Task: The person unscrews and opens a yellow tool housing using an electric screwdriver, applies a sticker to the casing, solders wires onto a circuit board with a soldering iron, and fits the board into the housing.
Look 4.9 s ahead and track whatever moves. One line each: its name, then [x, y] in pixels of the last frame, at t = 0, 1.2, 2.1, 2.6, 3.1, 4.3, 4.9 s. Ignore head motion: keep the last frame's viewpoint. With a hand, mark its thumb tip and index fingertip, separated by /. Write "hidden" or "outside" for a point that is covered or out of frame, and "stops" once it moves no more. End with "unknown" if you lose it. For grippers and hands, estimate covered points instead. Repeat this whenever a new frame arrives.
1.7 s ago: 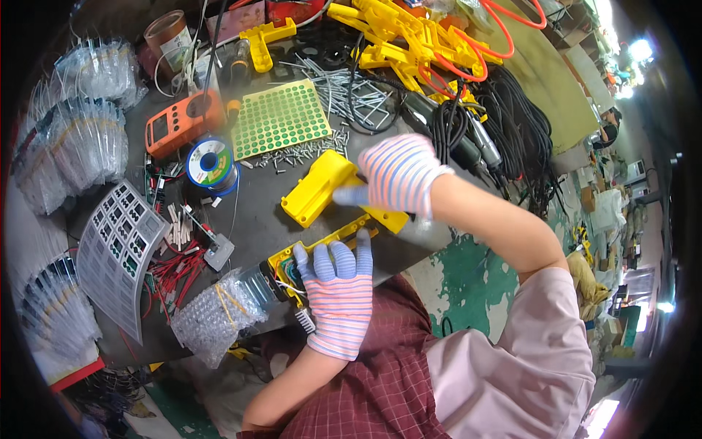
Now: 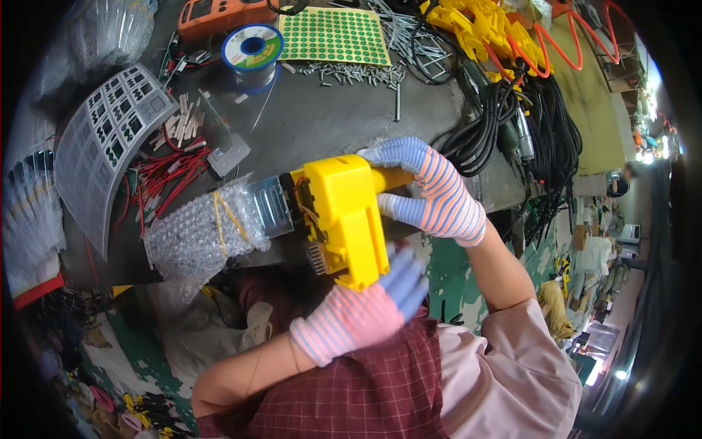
yellow housing cover: [344, 203] [332, 189] [324, 177] [335, 192] [339, 200] [330, 196] [330, 196]
yellow tool body with bubble-wrapped nozzle: [294, 202] [287, 191] [276, 190] [308, 204] [315, 203] [288, 197] [288, 197]
left hand: [385, 278]/[396, 259] [310, 234]/[339, 212] [349, 250]/[352, 234] [313, 169]/[307, 146] [312, 176]/[307, 156] [311, 97]/[312, 84] [293, 127]/[296, 115]
right hand: [376, 208]/[367, 159] [371, 183]/[354, 136] [278, 91]/[263, 38] [374, 192]/[367, 144] [357, 197]/[372, 166] [435, 85]/[434, 79] [390, 89]/[386, 82]

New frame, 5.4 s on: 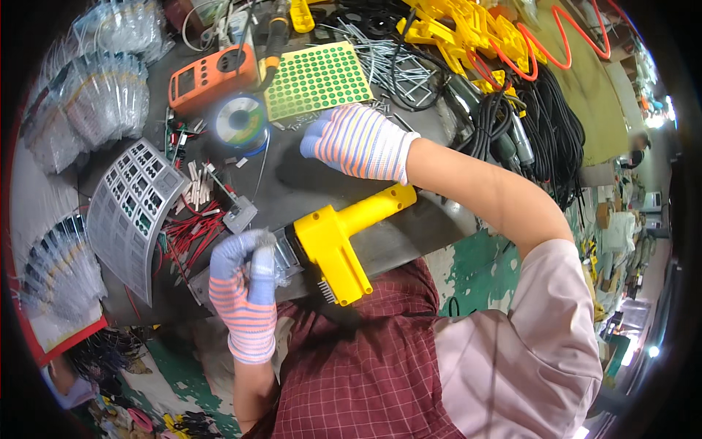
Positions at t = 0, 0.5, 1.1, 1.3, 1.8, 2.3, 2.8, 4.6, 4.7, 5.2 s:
long silver screw: [393, 141] [393, 141] [393, 141] [393, 141] [393, 141] hidden hidden [440, 140] [457, 182] [396, 245]
left hand: [266, 254]/[257, 241] [314, 304]/[306, 297] [345, 313]/[350, 307] [346, 310]/[353, 303] [348, 308]/[356, 302] [319, 236]/[306, 207] [316, 146]/[314, 132] [389, 92]/[377, 83] [410, 91]/[397, 80] [323, 159]/[331, 139]
right hand: [327, 153]/[322, 147] [330, 207]/[326, 195] [383, 301]/[383, 289] [380, 295]/[378, 286] [315, 210]/[317, 199] [379, 162]/[376, 140] [392, 130]/[385, 120] [447, 163]/[455, 158] [452, 208]/[461, 195] [404, 258]/[403, 242]

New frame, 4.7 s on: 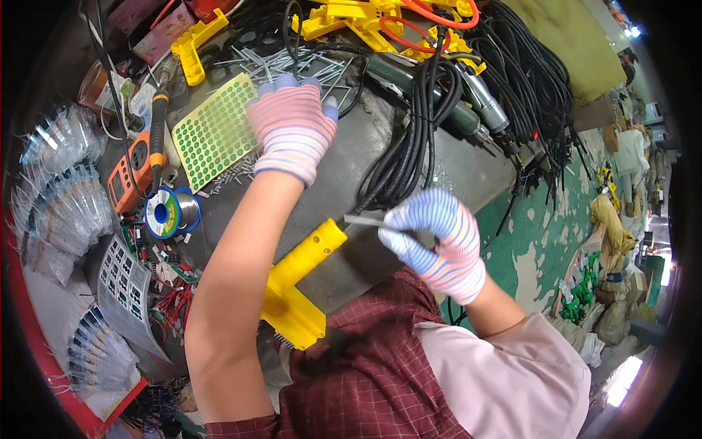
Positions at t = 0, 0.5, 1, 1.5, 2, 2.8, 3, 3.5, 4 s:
yellow housing cover: [285, 299] [285, 299] [285, 299] [285, 299] [300, 318] [319, 248] stops
yellow tool body with bubble-wrapped nozzle: [263, 318] [263, 318] [263, 318] [263, 318] [219, 325] [232, 325] [234, 325] [233, 321] [234, 316]
dark green electric screwdriver: [428, 93] [428, 93] [428, 93] [428, 93] [428, 93] [428, 93] [428, 93] [357, 90] [353, 69]
coiled black power cord: [411, 148] [411, 148] [411, 148] [411, 148] [411, 148] [410, 190] [422, 196] stops
long silver screw: [366, 222] [321, 300] [306, 288] [301, 288] [311, 278] hidden hidden hidden hidden
long silver screw: hidden [259, 208] [258, 244] [262, 254] hidden hidden hidden hidden hidden
left hand: [325, 97]/[308, 90] [252, 214]/[250, 193] [254, 242]/[254, 213] [258, 252]/[259, 223] [303, 265]/[296, 245] [318, 265]/[302, 229] stops
right hand: [385, 239]/[392, 222] [349, 299]/[343, 283] [327, 288]/[322, 273] [322, 287]/[315, 272] [331, 274]/[329, 259] [394, 161]/[424, 143] [431, 126]/[432, 103] [399, 127]/[371, 77] [384, 92]/[365, 46]

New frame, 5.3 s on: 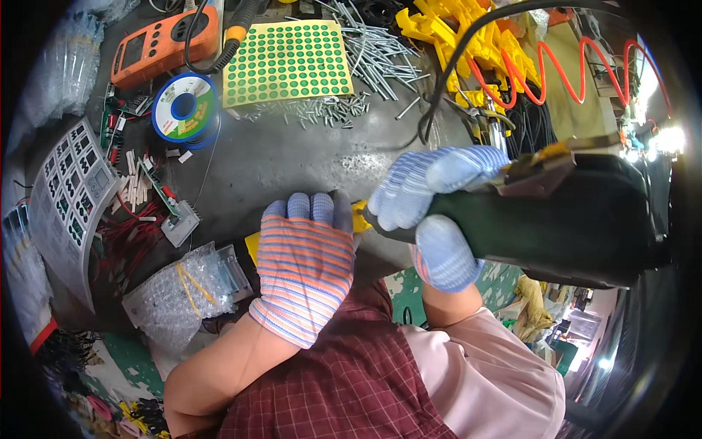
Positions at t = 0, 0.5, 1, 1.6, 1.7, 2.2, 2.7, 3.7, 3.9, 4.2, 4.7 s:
yellow housing cover: [358, 217] [363, 215] [363, 214] [302, 254] [301, 253] [300, 251] [304, 222] [296, 230] [298, 231] [295, 227] [304, 260]
yellow tool body with bubble-wrapped nozzle: [238, 270] [239, 266] [235, 270] [253, 259] [255, 258] [252, 257] [197, 262] [251, 246] [252, 246] [250, 242] [259, 282]
dark green electric screwdriver: [526, 219] [531, 272] [530, 271] [241, 402] [203, 381] [376, 312] [462, 434] outside outside [391, 417] [491, 308]
left hand: [341, 244]/[336, 201] [347, 240]/[338, 196] [341, 237]/[340, 202] [305, 321]/[302, 304] [307, 321]/[304, 304] [309, 315]/[307, 301] [287, 273]/[317, 241] [263, 242]/[250, 186] [268, 239]/[255, 184] [264, 232]/[254, 179] [272, 277]/[256, 232]
right hand: [433, 239]/[432, 158] [464, 310]/[480, 223] [417, 281]/[453, 189] [257, 410]/[171, 168] [199, 330]/[176, 171] [248, 261]/[249, 239] [399, 422]/[428, 357] [341, 426]/[344, 381] [316, 420]/[313, 382] [292, 367]/[289, 366] [551, 258]/[460, 213]

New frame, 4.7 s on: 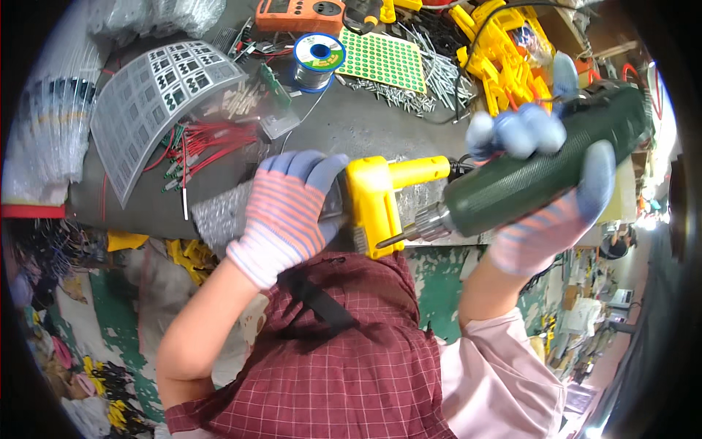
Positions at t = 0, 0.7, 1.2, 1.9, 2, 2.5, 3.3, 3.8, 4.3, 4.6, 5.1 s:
yellow housing cover: [374, 194] [345, 216] [342, 218] [353, 221] [353, 220] [443, 170] [348, 216] [351, 216] [350, 212] [344, 208] [334, 211]
yellow tool body with bubble-wrapped nozzle: [336, 195] [314, 207] [313, 208] [321, 210] [321, 210] [383, 123] [308, 215] [311, 213] [311, 210] [300, 204] [291, 202]
dark green electric screwdriver: [532, 173] [483, 162] [472, 156] [469, 157] [469, 155] [468, 148] [463, 151] [458, 149] [464, 152] [489, 168] [486, 183]
left hand: [333, 217]/[342, 158] [311, 239]/[326, 174] [313, 238]/[325, 172] [320, 240]/[330, 177] [321, 239]/[329, 177] [469, 145]/[435, 50] [316, 241]/[319, 174] [316, 242]/[322, 174] [317, 236]/[321, 173] [316, 232]/[312, 169] [316, 223]/[298, 173]
right hand: [559, 144]/[502, 109] [521, 139]/[507, 127] [510, 130]/[491, 116] [495, 129]/[483, 116] [495, 127]/[484, 115] [491, 119]/[483, 110] [486, 122]/[480, 118] [482, 119]/[474, 113] [488, 125]/[481, 118] [534, 148]/[508, 124] [533, 168]/[516, 143]

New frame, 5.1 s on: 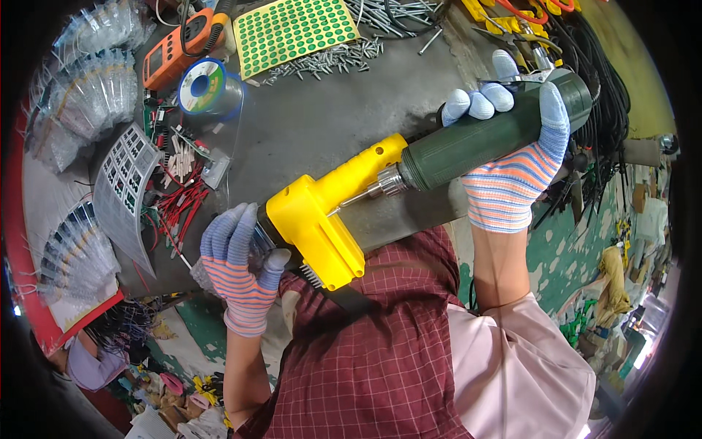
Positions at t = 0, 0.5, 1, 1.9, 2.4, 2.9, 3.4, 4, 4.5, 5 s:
yellow housing cover: [310, 222] [313, 221] [318, 220] [313, 218] [315, 213] [317, 214] [317, 213] [324, 215] [319, 222] [320, 225]
yellow tool body with bubble-wrapped nozzle: [267, 228] [270, 228] [278, 229] [271, 228] [267, 219] [268, 217] [271, 214] [278, 218] [274, 227] [274, 230]
dark green electric screwdriver: [483, 136] [460, 136] [463, 141] [478, 17] [430, 4] stops
silver pneumatic screwdriver: [556, 89] [556, 89] [556, 89] [556, 89] [556, 89] [544, 73] [636, 106] [557, 121] [463, 112] [451, 109]
left hand: [288, 248]/[250, 209] [292, 249]/[255, 209] [300, 249]/[260, 208] [294, 249]/[256, 209] [288, 245]/[258, 209] [288, 244]/[259, 205] [290, 244]/[259, 201] [300, 242]/[267, 197] [298, 248]/[262, 205] [301, 250]/[264, 206]
right hand: [552, 96]/[509, 61] [497, 88]/[472, 66] [502, 93]/[485, 74] outside [467, 6]/[465, 0] [540, 92]/[545, 67] [641, 86]/[626, 59] [608, 110]/[585, 71] [506, 77]/[502, 53] [494, 75]/[479, 48]

